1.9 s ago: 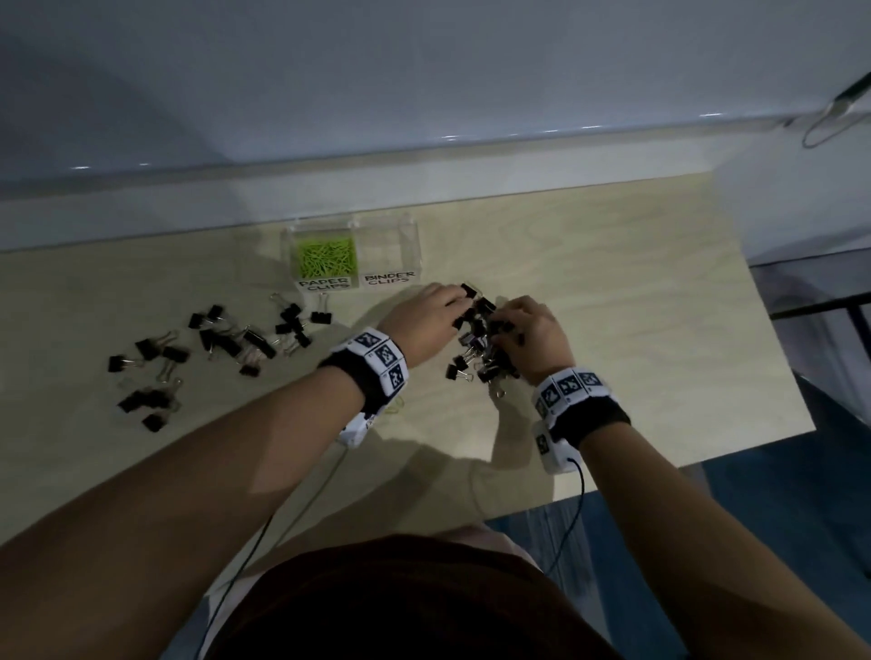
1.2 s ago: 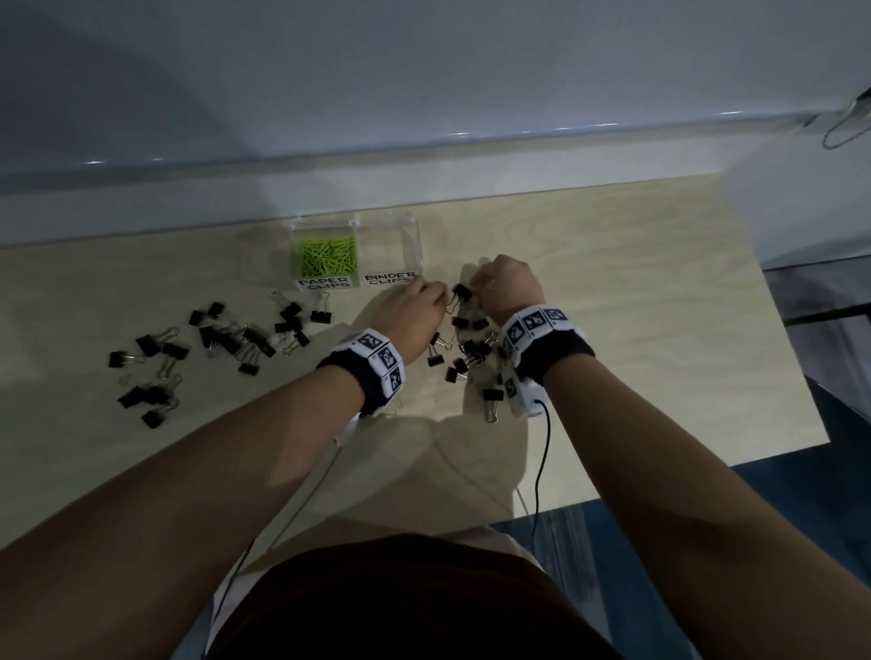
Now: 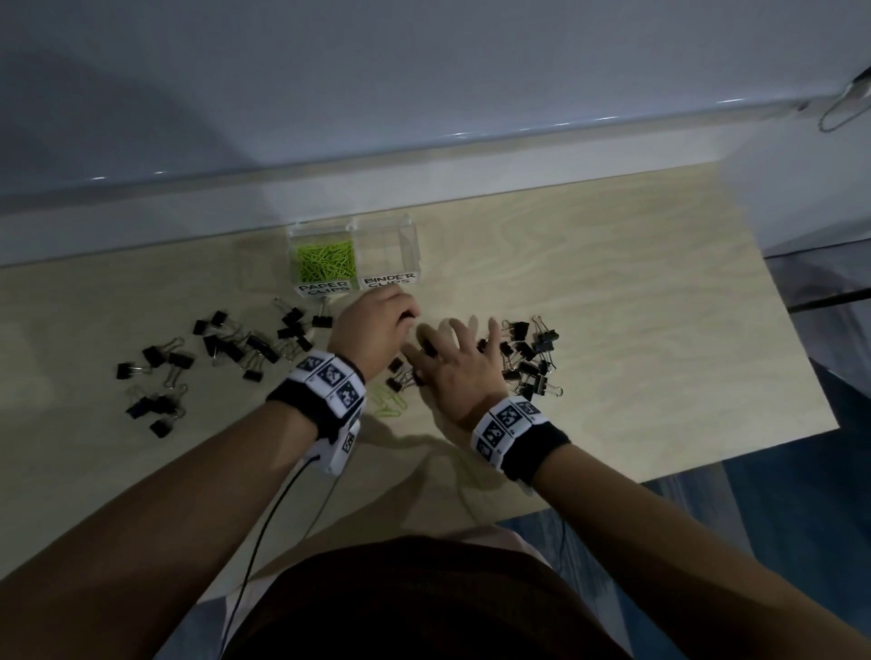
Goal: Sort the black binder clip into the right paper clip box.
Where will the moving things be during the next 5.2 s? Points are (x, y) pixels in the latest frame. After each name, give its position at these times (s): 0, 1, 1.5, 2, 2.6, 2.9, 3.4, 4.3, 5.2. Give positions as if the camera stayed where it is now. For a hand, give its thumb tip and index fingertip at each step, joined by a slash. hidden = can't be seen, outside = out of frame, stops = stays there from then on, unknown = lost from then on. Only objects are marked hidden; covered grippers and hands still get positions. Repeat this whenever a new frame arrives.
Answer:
bunch of green paper clips: (386, 403) (386, 403) (386, 403) (386, 403) (382, 389) (384, 383) hidden hidden hidden
left hand: (411, 318)/(414, 317) (378, 388)/(374, 367) (319, 366)/(323, 345) (353, 382)/(380, 348) (374, 400)/(371, 383) (356, 393)/(356, 388) (317, 378)/(335, 372) (361, 352)/(369, 341) (347, 392)/(364, 373)
right hand: (423, 379)/(407, 343) (411, 388)/(402, 378) (432, 373)/(429, 362) (430, 380)/(426, 368) (398, 409)/(385, 393) (398, 401)/(387, 396) (381, 351)/(374, 357) (402, 394)/(402, 389) (337, 271)/(339, 268)

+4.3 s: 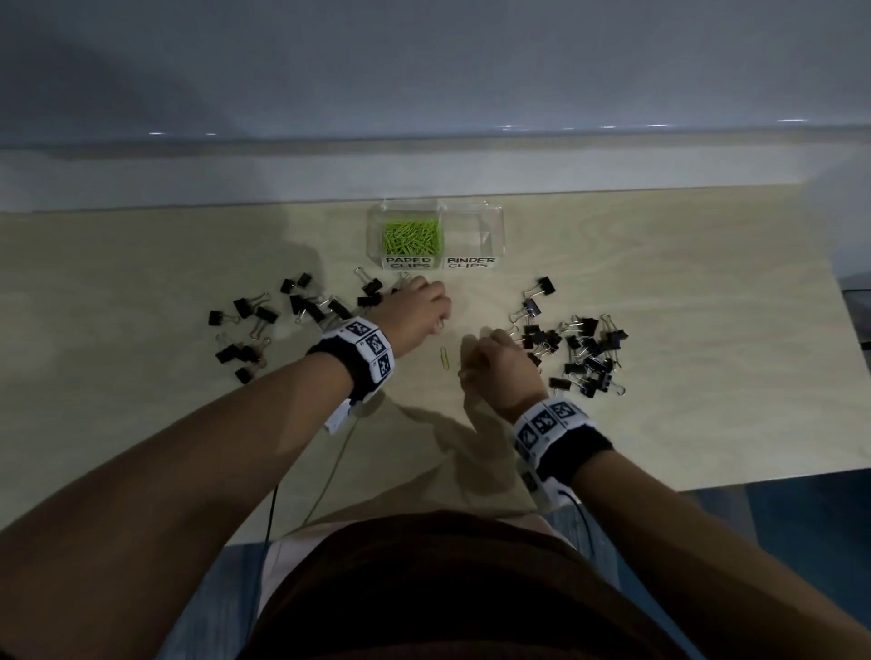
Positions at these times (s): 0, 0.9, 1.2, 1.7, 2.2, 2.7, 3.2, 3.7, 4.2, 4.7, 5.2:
black binder clip: (401, 294) (401, 294) (401, 294) (406, 294) (383, 306) (399, 328) (472, 236) hidden hidden hidden hidden
black binder clip: (546, 286) (546, 286) (549, 287) (554, 289) (533, 316) (535, 327) hidden hidden hidden hidden hidden
left hand: (434, 327)/(442, 318) (417, 364)/(435, 348) (401, 260)/(403, 267) (410, 297)/(406, 288) (382, 312)/(387, 299) (400, 328)/(402, 327) (482, 221)/(482, 217) (501, 362)/(523, 333) (483, 323)/(493, 316) (466, 215)/(466, 205) (567, 318)/(584, 305)
right hand: (471, 371)/(472, 367) (428, 245)/(432, 243) (539, 256)/(518, 247) (542, 292)/(540, 287) (539, 335)/(517, 319) (520, 333)/(524, 328) (494, 231)/(497, 209) (527, 379)/(520, 347) (523, 358)/(524, 354) (489, 230)/(495, 225) (631, 327)/(625, 323)

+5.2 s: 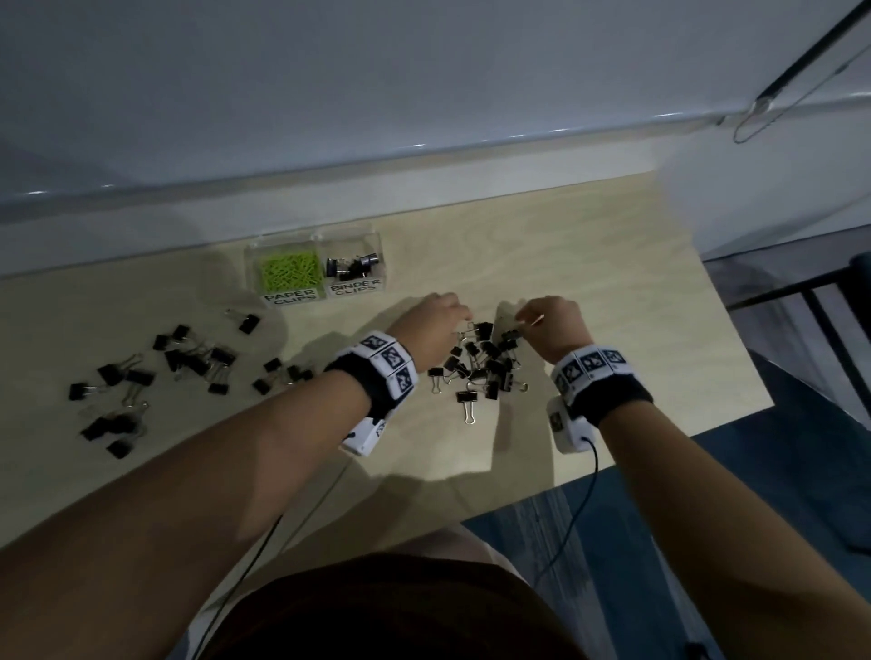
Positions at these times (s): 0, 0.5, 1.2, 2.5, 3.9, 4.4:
left hand: (456, 328)/(471, 313) (477, 341)/(489, 329) (402, 319)/(403, 317) (428, 369)/(429, 357) (449, 378)/(448, 356) (429, 357)/(437, 344)
right hand: (521, 325)/(516, 323) (492, 341)/(495, 337) (484, 346)/(478, 339) (475, 373)/(471, 362) (481, 373)/(474, 369) (457, 393)/(467, 386)

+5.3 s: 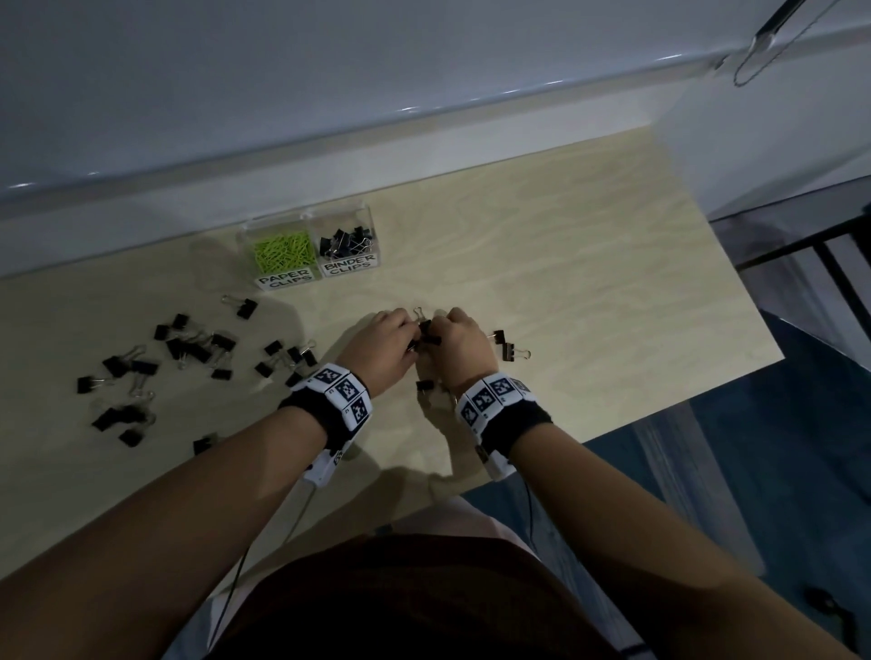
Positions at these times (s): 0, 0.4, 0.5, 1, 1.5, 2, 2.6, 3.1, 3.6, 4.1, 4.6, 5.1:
large black binder clip: (204, 445) (204, 445) (204, 445) (204, 445) (204, 445) (204, 445) (204, 445) (204, 445) (204, 445) (204, 445) (204, 445) (216, 397)
black binder clip: hidden (414, 290) (414, 290) (426, 297) (366, 270) (342, 232) hidden hidden hidden hidden hidden hidden
black binder clip: (430, 333) (465, 329) (499, 332) (490, 353) (420, 266) hidden hidden hidden hidden hidden hidden hidden
black binder clip: hidden hidden hidden hidden hidden hidden (465, 359) (465, 359) (456, 362) (354, 238) hidden hidden
left hand: (416, 348)/(416, 336) (405, 327)/(412, 316) (409, 314)/(417, 301) (433, 302)/(426, 286) (392, 279)/(381, 272) (345, 230)/(344, 218) (430, 398)/(438, 385) (466, 401)/(467, 391) (415, 392)/(408, 382) (338, 230)/(325, 216) (234, 425)/(232, 403) (228, 400)/(229, 376)
right hand: (429, 349)/(436, 343) (468, 335)/(462, 324) (496, 338)/(494, 329) (491, 358)/(488, 345) (420, 282)/(418, 272) (418, 251)/(400, 242) (463, 336)/(464, 338) (471, 397)/(463, 387) (454, 390)/(452, 383) (361, 245)/(350, 240) (438, 366)/(460, 348) (322, 372)/(308, 360)

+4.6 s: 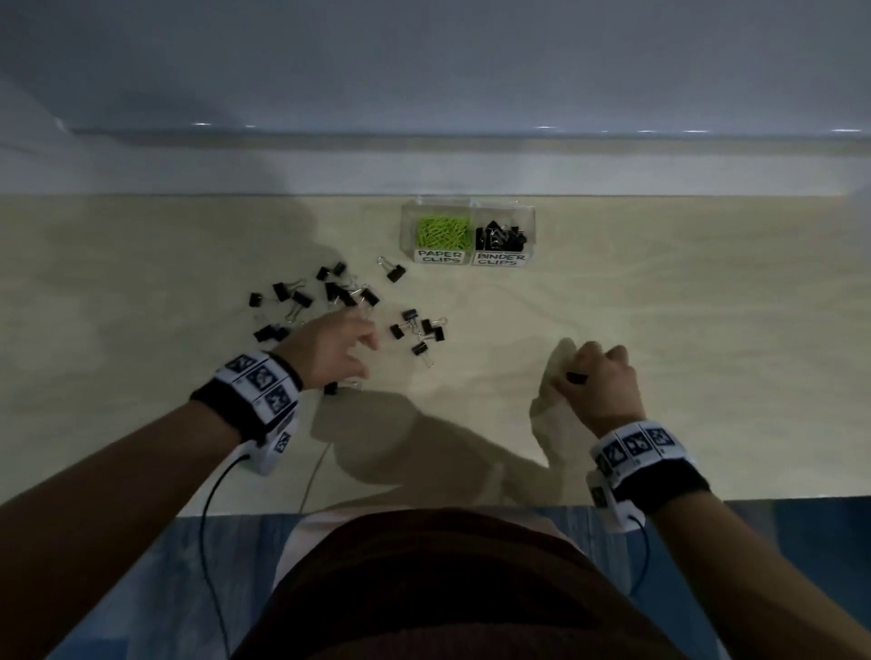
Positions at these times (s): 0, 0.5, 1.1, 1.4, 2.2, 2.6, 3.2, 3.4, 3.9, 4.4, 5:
large black binder clip: (331, 389) (358, 342) (397, 310) (417, 295) hidden hidden hidden hidden hidden hidden hidden
left hand: (370, 371)/(373, 352) (370, 348)/(375, 328) (406, 332)/(404, 317) (430, 297)/(424, 278) (431, 294)/(436, 281) (421, 364)/(424, 357) (365, 330)/(364, 329) (364, 341)/(362, 337) (459, 245)/(460, 249) (418, 270)/(418, 267) (361, 349)/(365, 338)
right hand: (556, 378)/(581, 367) (454, 349)/(443, 335) (436, 351)/(441, 345) (466, 316)/(465, 312) (494, 305)/(474, 294) (438, 337)/(436, 336) (383, 318)/(376, 311) (396, 316)/(401, 311) (511, 241)/(511, 235) (473, 257)/(456, 253) (396, 293)/(390, 290)

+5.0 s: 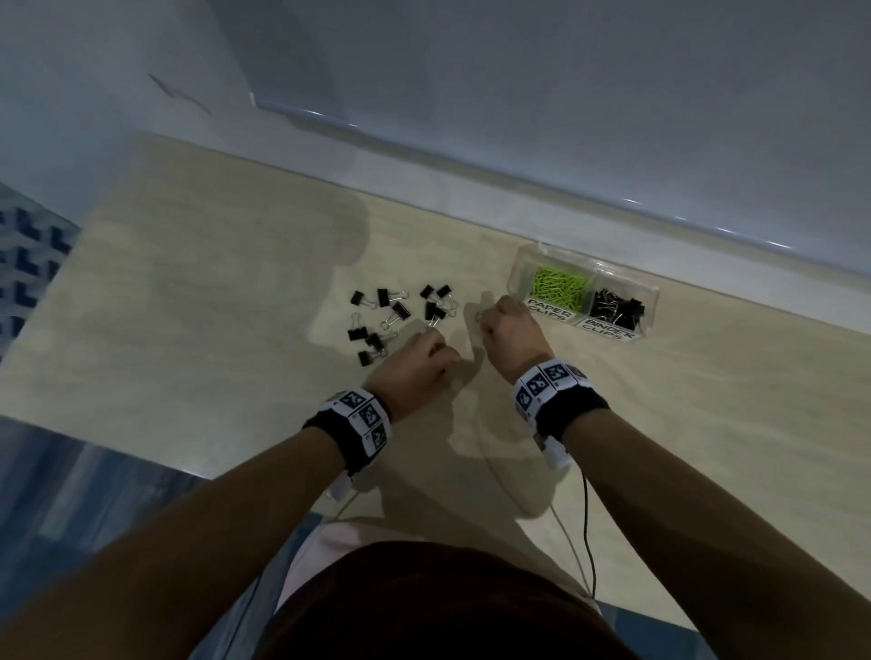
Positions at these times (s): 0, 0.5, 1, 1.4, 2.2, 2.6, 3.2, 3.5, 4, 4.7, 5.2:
black binder clip: (401, 310) (401, 310) (401, 310) (401, 310) (401, 310) (401, 310) (401, 310) (401, 310) (401, 310) (401, 310) (352, 302)
black binder clip: (427, 291) (427, 291) (427, 291) (427, 291) (428, 293) (428, 294) (464, 331) (597, 312) hidden hidden hidden
black binder clip: hidden hidden (357, 330) (357, 330) (357, 331) (357, 332) (357, 321) (362, 330) (630, 296) hidden hidden
left hand: (447, 378)/(451, 367) (388, 363)/(382, 345) (413, 368)/(414, 361) (590, 308)/(591, 303) (435, 299)/(437, 300) (369, 336)/(362, 342) (367, 325)/(358, 326) (372, 335)/(368, 337) (621, 300)/(635, 293) (358, 335)/(376, 334) (361, 307)/(366, 294)
right hand: (494, 332)/(487, 326) (439, 326)/(428, 319) (468, 352)/(466, 349) (636, 305)/(640, 300) (508, 300)/(497, 293) (429, 306)/(424, 290) (464, 340)/(455, 331) (592, 326)/(588, 305) (648, 329)/(641, 316) (423, 392)/(411, 368) (409, 337)/(391, 319)

